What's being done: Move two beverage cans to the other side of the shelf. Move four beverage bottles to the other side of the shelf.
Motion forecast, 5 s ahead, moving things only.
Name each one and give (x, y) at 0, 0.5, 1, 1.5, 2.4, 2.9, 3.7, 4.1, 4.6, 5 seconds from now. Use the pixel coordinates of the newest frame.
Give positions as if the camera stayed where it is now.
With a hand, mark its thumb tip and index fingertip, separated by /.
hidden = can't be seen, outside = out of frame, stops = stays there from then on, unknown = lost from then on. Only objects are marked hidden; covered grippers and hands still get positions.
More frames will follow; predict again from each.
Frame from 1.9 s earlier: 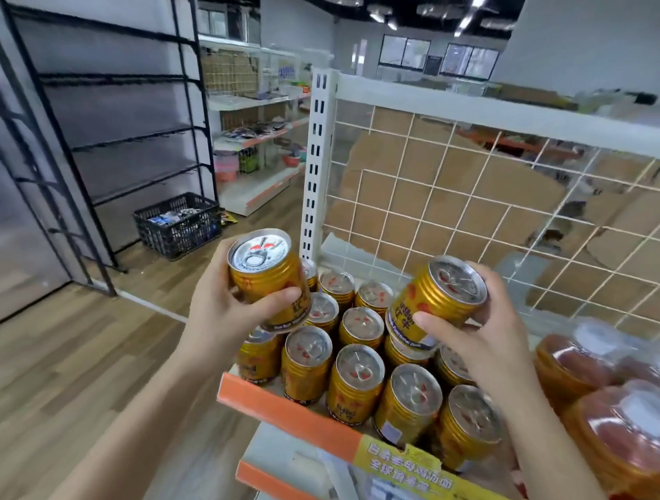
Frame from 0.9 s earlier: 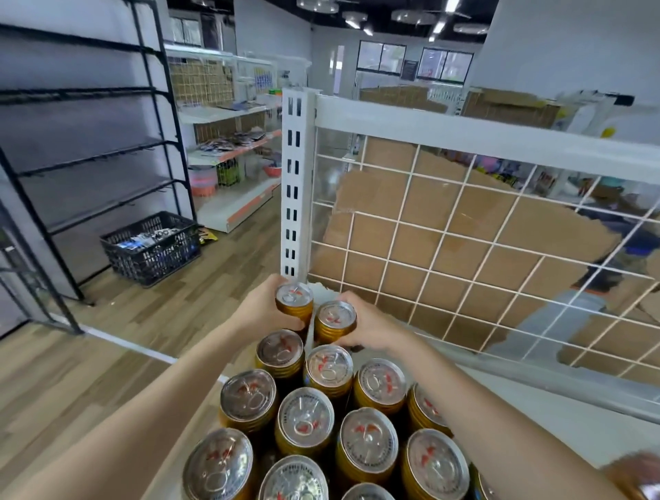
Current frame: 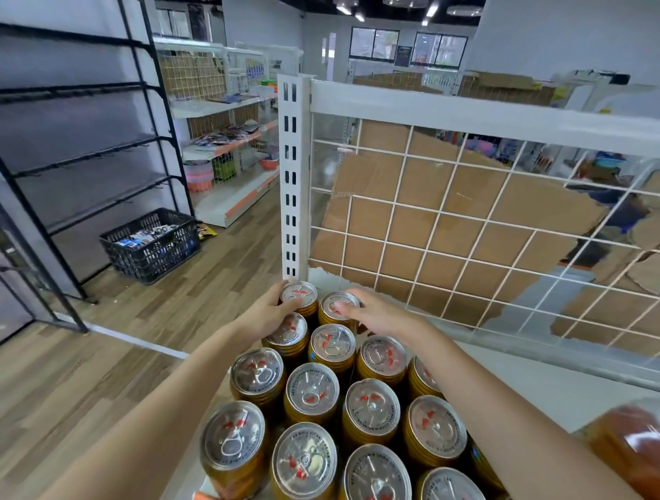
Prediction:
left hand: (299, 295)/(292, 277) (270, 368)/(273, 328) outside unknown
right hand: (333, 301)/(339, 287) (410, 394)/(422, 338) outside unknown

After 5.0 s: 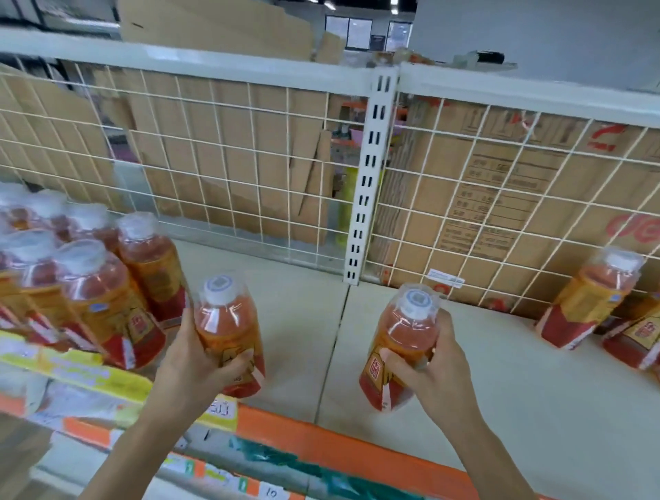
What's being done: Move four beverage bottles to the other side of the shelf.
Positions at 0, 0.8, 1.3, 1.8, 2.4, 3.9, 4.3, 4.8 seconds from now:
orange tea bottle with white cap: (230, 336) (162, 315) (158, 314) (146, 309) stops
orange tea bottle with white cap: (400, 348) (213, 276) (206, 273) (194, 263) stops
orange tea bottle with white cap: (588, 299) (588, 299) (588, 299) (588, 299) (588, 299) (578, 322) (521, 357) (397, 348)
orange tea bottle with white cap: outside outside outside outside outside outside outside (553, 352)
left hand: (254, 356)/(224, 305) (177, 344)/(120, 289) (159, 349)/(119, 295) (243, 402)/(233, 349) (510, 439)/(490, 383) (610, 337)/(564, 288) (547, 371)/(515, 322) (418, 365)/(389, 316)
right hand: (381, 359)/(413, 306) (187, 280)/(208, 243) (195, 296)/(213, 256) (445, 410)/(449, 357) outside outside outside (545, 353)/(564, 311)

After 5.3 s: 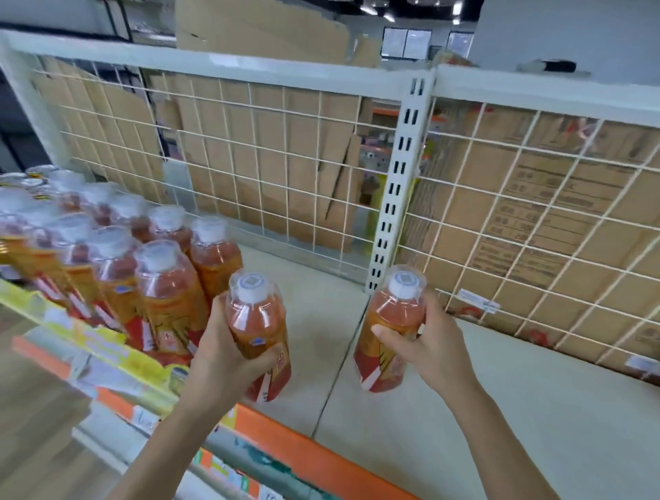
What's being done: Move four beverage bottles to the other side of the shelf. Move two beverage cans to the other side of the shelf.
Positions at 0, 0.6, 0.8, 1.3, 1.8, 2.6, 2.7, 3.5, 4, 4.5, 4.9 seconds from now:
orange tea bottle with white cap: (258, 336) (219, 324) (221, 324) (207, 316) stops
orange tea bottle with white cap: (390, 330) (260, 285) (256, 285) (257, 276) stops
orange tea bottle with white cap: outside outside outside outside outside outside outside outside outside (512, 406) (390, 364)
orange tea bottle with white cap: outside outside outside outside outside outside outside outside outside outside (649, 412)
left hand: (279, 354)/(256, 302) (246, 341)/(188, 293) (247, 343)/(187, 292) (220, 368)/(180, 315) (401, 448)/(366, 385) outside outside outside outside (542, 422)/(489, 359) (411, 376)/(374, 323)
right hand: (369, 331)/(397, 288) (234, 289)/(251, 245) (229, 281)/(253, 243) (338, 330)/(348, 284) outside outside outside outside outside outside (643, 384)/outside

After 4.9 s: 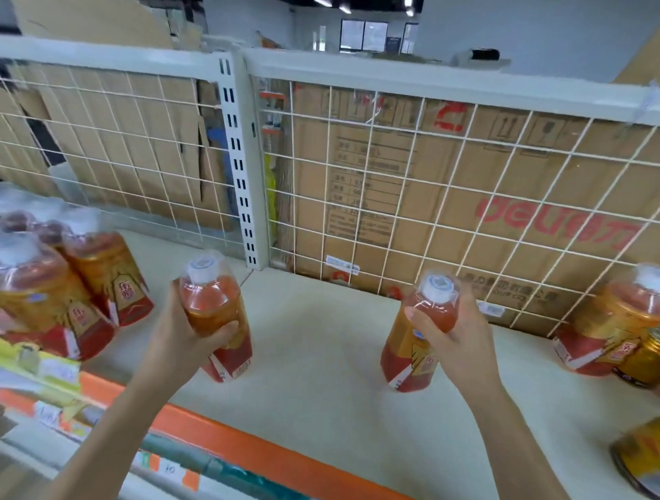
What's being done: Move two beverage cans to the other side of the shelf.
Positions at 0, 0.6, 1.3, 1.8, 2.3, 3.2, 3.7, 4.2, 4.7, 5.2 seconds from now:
orange tea bottle with white cap: (216, 318) (99, 314) (81, 306) stops
orange tea bottle with white cap: (420, 333) (220, 285) (140, 274) stops
gold beverage can: (639, 459) (639, 459) (639, 459) (639, 459) (639, 459) (639, 459) (654, 453) (589, 423) (491, 394) (414, 465)
left hand: (236, 326)/(202, 283) (125, 328)/(54, 278) (103, 318)/(36, 260) (83, 353)/(42, 293) (134, 410)/(121, 349) (522, 481)/(496, 398) outside (651, 474)/(616, 399) (546, 441)/(514, 374) outside/(470, 484)
right hand: (406, 309)/(434, 276) (181, 263)/(210, 233) (90, 255)/(118, 229) (129, 292)/(148, 244) (311, 399)/(328, 336) outside outside outside outside outside

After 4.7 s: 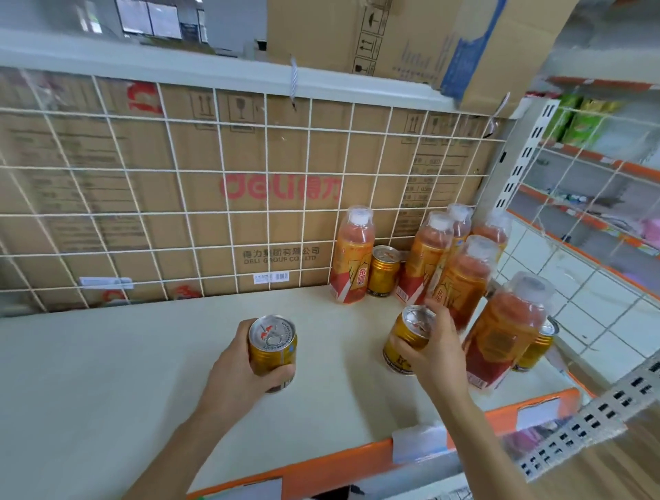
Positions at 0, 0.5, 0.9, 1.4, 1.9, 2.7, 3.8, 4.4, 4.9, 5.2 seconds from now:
gold beverage can: (272, 353) (156, 458) outside hidden hidden hidden hidden outside outside outside
gold beverage can: (409, 339) (444, 410) outside outside hidden hidden hidden outside outside outside
left hand: (297, 374)/(275, 328) (218, 498)/(151, 467) unknown
right hand: (392, 339)/(423, 302) (421, 418)/(448, 349) outside/(402, 473) outside unknown

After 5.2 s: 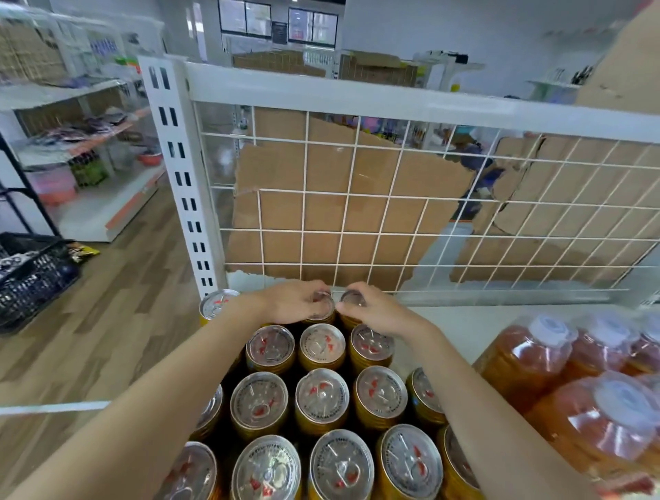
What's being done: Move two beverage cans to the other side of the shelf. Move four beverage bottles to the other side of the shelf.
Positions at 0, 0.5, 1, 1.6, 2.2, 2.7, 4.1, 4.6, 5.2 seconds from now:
left hand: (330, 304)/(331, 294) (326, 311)/(326, 287) (271, 409)/(281, 355) outside/(506, 491) outside outside outside outside outside
right hand: (333, 305)/(343, 287) (345, 306)/(358, 269) (435, 453)/(439, 397) outside unknown

